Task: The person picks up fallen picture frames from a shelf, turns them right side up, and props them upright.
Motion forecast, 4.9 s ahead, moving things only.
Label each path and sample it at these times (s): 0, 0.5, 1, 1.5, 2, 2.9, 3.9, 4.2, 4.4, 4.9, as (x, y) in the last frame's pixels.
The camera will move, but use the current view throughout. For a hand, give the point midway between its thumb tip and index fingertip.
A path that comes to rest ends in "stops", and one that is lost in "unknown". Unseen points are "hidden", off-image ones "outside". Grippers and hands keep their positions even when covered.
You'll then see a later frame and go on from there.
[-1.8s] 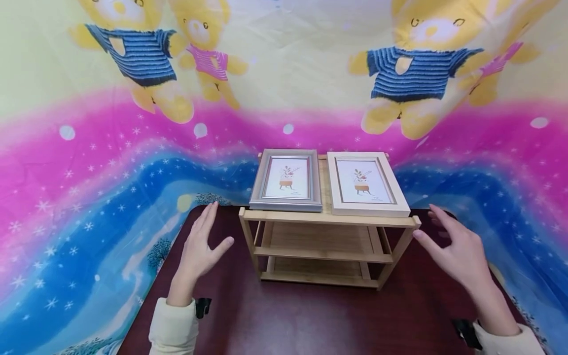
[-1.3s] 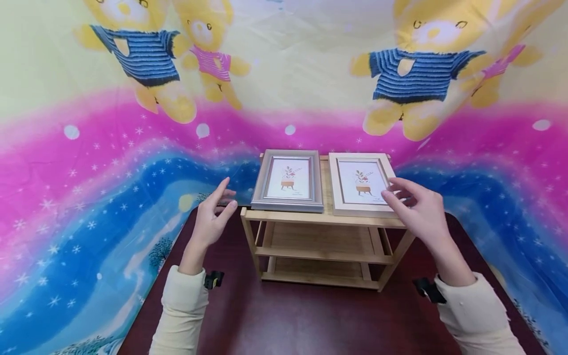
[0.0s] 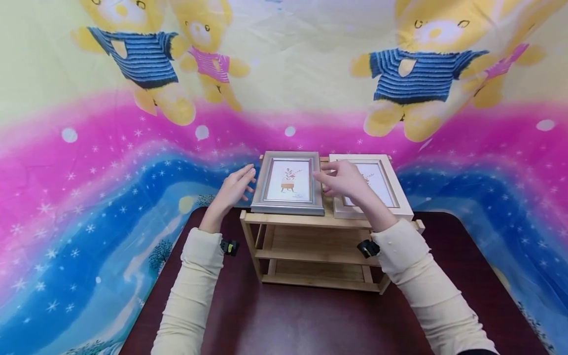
gray picture frame: (288, 181) (289, 182) (287, 181) (287, 178) (287, 175) (289, 166) (292, 157) stops
left hand: (257, 167) (264, 179) (261, 180) (261, 178) (259, 177) (259, 172) stops
right hand: (319, 171) (315, 177) (319, 178) (322, 178) (321, 174) (324, 169) (330, 159) (330, 158) stops

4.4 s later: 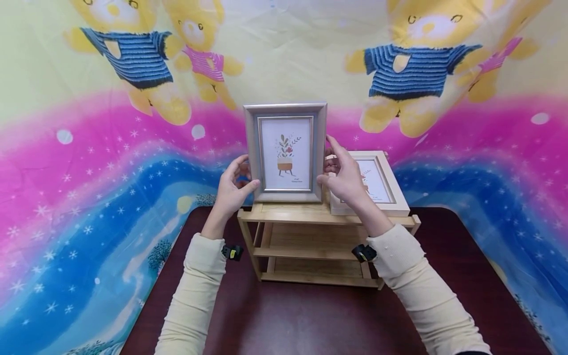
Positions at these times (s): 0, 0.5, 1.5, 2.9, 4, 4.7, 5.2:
left hand: (257, 167) (256, 170) (257, 178) (266, 187) (273, 170) (279, 172) (285, 172)
right hand: (325, 155) (324, 152) (320, 140) (306, 111) (303, 106) (293, 121) (284, 127)

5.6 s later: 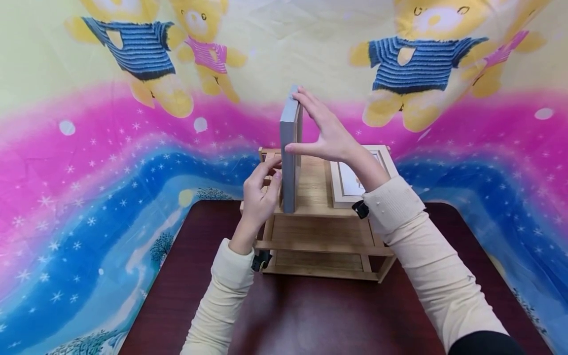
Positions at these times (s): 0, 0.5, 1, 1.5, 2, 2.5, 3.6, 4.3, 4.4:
gray picture frame: (290, 147) (293, 147) (293, 147) (283, 148) (284, 152) (282, 152) (280, 151) stops
left hand: (284, 166) (286, 162) (284, 163) (274, 164) (271, 165) (277, 177) (284, 178) (275, 176) (275, 175)
right hand: (292, 119) (294, 120) (292, 120) (276, 121) (269, 127) (268, 128) (276, 127) (279, 117) (280, 115)

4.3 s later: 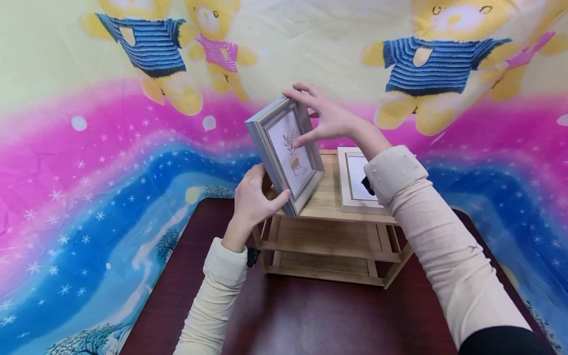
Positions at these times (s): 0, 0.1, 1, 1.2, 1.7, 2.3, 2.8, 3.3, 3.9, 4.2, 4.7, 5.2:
left hand: (283, 177) (283, 176) (278, 176) (274, 174) (265, 167) (259, 165) (256, 168) (252, 177) (308, 210) (328, 210) (366, 195) (370, 186)
right hand: (290, 117) (291, 116) (307, 107) (311, 107) (319, 108) (327, 113) (327, 119) (352, 134) (413, 179) (427, 195) (431, 183) (427, 168)

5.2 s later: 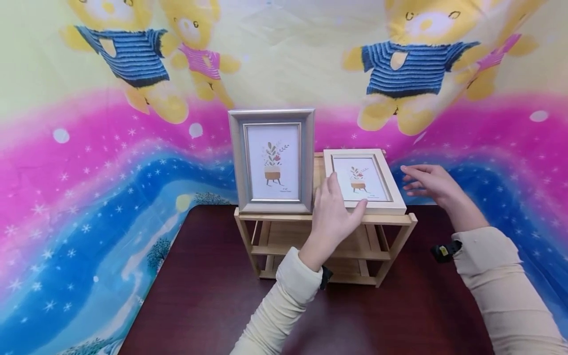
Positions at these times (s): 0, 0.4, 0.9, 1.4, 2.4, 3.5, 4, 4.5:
cream picture frame: (362, 180) (362, 180) (363, 180) (367, 173) (373, 157) (379, 157) stops
left hand: (353, 186) (351, 189) (352, 190) (352, 190) (353, 186) (342, 178) (345, 181) (347, 184)
right hand: (408, 168) (396, 172) (392, 171) (400, 165) (407, 153) (416, 153) (413, 149) (417, 134)

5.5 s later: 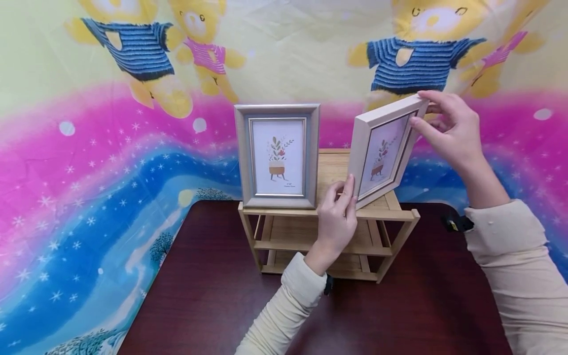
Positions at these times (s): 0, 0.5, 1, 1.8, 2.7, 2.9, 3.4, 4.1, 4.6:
left hand: (358, 185) (364, 188) (367, 178) (377, 177) (387, 179) (384, 179) (370, 181) (357, 180) (355, 179)
right hand: (419, 105) (403, 110) (406, 104) (404, 110) (399, 127) (398, 128) (397, 129) (378, 133) (376, 135)

